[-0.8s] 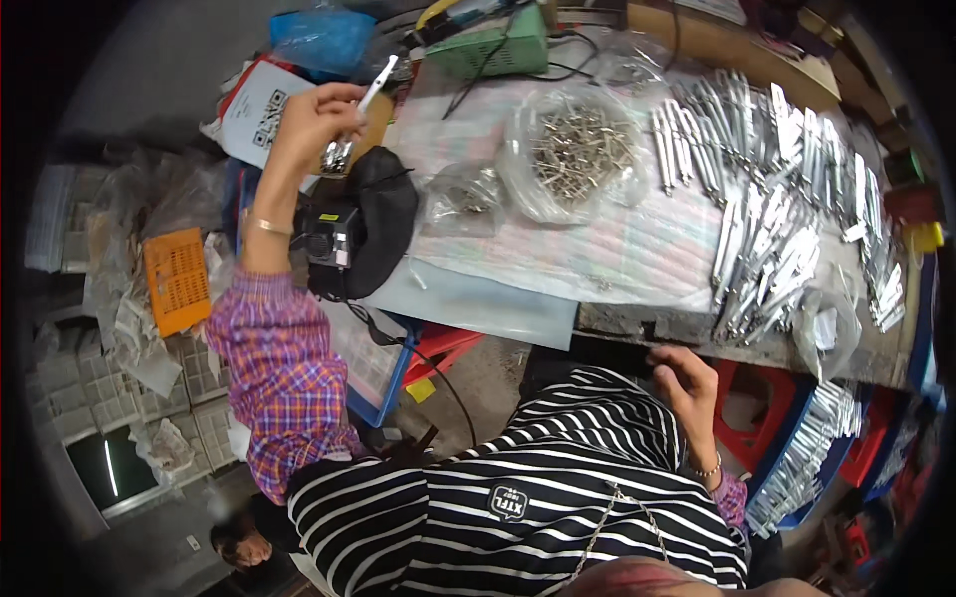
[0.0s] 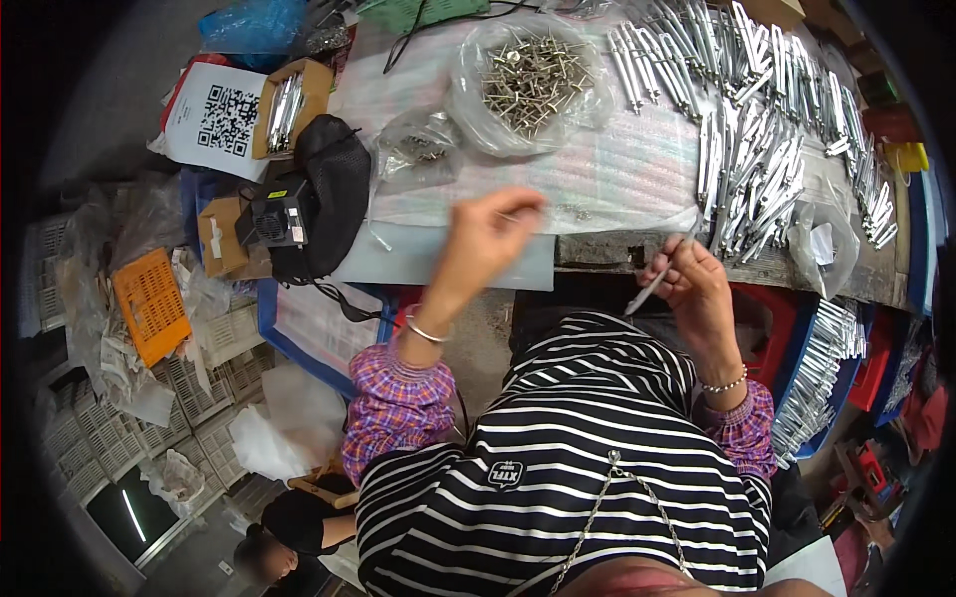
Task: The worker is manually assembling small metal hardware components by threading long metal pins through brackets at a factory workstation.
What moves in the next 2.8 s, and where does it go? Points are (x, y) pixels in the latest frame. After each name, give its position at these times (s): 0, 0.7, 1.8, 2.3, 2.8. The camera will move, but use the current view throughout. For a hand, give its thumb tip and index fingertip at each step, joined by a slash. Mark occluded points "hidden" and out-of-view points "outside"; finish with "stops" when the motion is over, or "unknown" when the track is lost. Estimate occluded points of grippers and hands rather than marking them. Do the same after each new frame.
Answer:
long silver metal bracket: (662, 273) (634, 203) (617, 195) (622, 199) (624, 209)
left hand: (530, 221)/(538, 208) (427, 152)/(424, 147) (422, 160)/(423, 153) (424, 161)/(424, 149) (563, 224)/(579, 217)
right hand: (680, 243)/(666, 250) (632, 217)/(633, 211) (616, 208)/(611, 199) (623, 207)/(615, 193) (624, 215)/(622, 201)

